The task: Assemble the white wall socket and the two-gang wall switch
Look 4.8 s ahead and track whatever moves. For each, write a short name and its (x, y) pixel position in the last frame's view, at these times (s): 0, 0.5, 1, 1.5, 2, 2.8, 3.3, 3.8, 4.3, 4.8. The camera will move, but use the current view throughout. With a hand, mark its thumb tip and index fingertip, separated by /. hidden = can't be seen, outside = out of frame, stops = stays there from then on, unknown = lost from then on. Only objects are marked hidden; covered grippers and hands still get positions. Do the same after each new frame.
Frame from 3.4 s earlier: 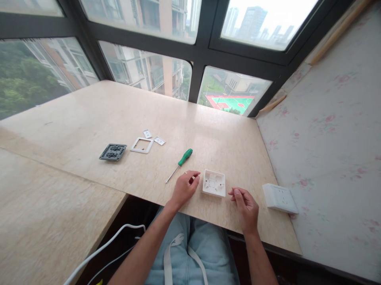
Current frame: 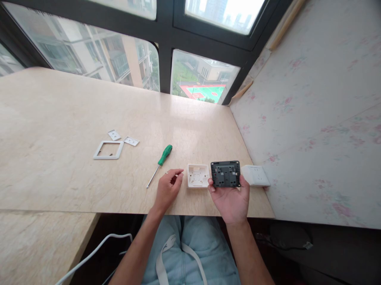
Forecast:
dark grey socket module: (226, 174) (220, 175) (221, 175) (222, 175) (221, 175) (217, 176) (210, 177) (202, 183) (214, 185) (212, 184)
left hand: (182, 174)/(183, 172) (181, 175)/(184, 172) (181, 175)/(184, 172) (181, 175)/(184, 172) (181, 175)/(184, 172) (214, 185)/(214, 168) (208, 190)/(205, 168) (211, 187)/(206, 178) (218, 187)/(212, 179) (211, 177)/(205, 167)
right hand: (239, 173)/(225, 170) (232, 174)/(223, 171) (232, 174)/(221, 170) (233, 174)/(220, 170) (232, 174)/(219, 170) (228, 177)/(216, 172) (218, 181)/(209, 174) (198, 195)/(208, 178) (206, 202)/(220, 183) (218, 196)/(224, 174)

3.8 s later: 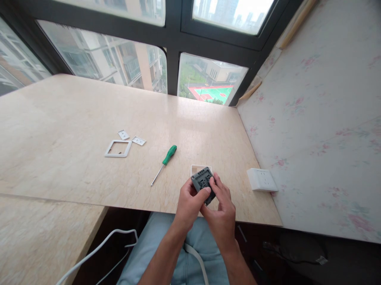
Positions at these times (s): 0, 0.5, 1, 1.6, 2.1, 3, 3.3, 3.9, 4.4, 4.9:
dark grey socket module: (204, 184) (214, 186) (211, 184) (210, 188) (208, 168) (203, 175) stops
left hand: (212, 187)/(208, 179) (219, 188)/(214, 180) (212, 177)/(207, 168) (200, 178)/(204, 171) (207, 179)/(198, 154) (202, 187)/(195, 162) (201, 186)/(196, 163) (200, 186)/(195, 163) (196, 179)/(196, 164) (196, 180)/(196, 165)
right hand: (199, 195)/(209, 178) (206, 202)/(221, 184) (219, 197)/(227, 175) (210, 208)/(229, 169) (211, 182)/(220, 151) (205, 188)/(210, 162) (204, 188)/(210, 163) (206, 187)/(210, 164) stops

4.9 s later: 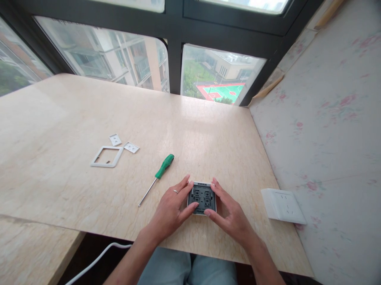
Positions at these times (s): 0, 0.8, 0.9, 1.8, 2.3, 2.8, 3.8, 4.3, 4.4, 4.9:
left hand: (195, 203)/(195, 183) (194, 202)/(195, 183) (194, 203)/(194, 183) (194, 206)/(190, 179) (198, 215)/(192, 181) (198, 223)/(194, 184) (198, 221)/(196, 191) (198, 220)/(197, 191) (199, 218)/(197, 191) (198, 216)/(197, 190)
right hand: (207, 210)/(210, 184) (208, 210)/(211, 185) (209, 209)/(211, 185) (210, 212)/(216, 183) (206, 216)/(211, 187) (207, 220)/(213, 191) (207, 219)/(211, 192) stops

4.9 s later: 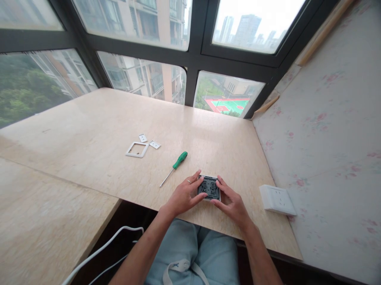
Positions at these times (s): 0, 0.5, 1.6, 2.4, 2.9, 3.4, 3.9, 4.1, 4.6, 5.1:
left hand: (206, 195)/(206, 178) (206, 196)/(205, 178) (206, 195)/(206, 178) (206, 194)/(205, 173) (201, 189)/(199, 171) (192, 181)/(194, 173) (146, 155)/(147, 154) (133, 151)/(135, 148) (134, 156)/(136, 156) (131, 157)/(130, 157)

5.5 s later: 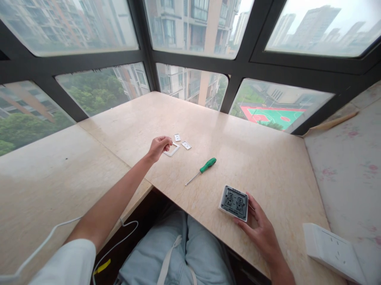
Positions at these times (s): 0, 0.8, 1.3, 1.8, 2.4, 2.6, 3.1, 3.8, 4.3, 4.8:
small metal screw: (171, 143) (229, 182) (231, 188) (232, 188) hidden hidden hidden hidden hidden hidden
left hand: (172, 142)/(171, 145) (227, 185)/(228, 179) (228, 189)/(231, 187) (228, 189)/(234, 188) (225, 190)/(233, 190) (226, 191)/(233, 191) (225, 190)/(232, 192) (224, 190)/(232, 192) (227, 193)/(233, 195) (228, 194)/(234, 191)

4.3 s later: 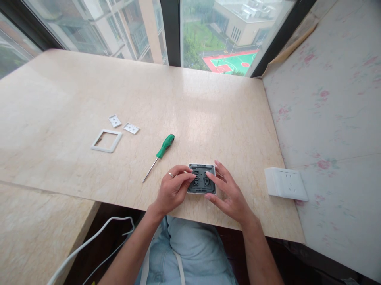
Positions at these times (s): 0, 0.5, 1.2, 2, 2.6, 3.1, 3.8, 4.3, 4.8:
left hand: (189, 178)/(196, 178) (190, 179)/(196, 174) (184, 171)/(189, 163) (180, 172)/(187, 164) (175, 185)/(181, 176) (162, 191)/(177, 181) (160, 164)/(169, 172) unknown
right hand: (207, 195)/(207, 173) (207, 194)/(208, 173) (207, 195)/(214, 168) (225, 178)/(221, 172) (184, 177)/(183, 177) (165, 176)/(166, 172) (107, 148)/(109, 147) (97, 144)/(98, 146) (99, 145)/(104, 145)

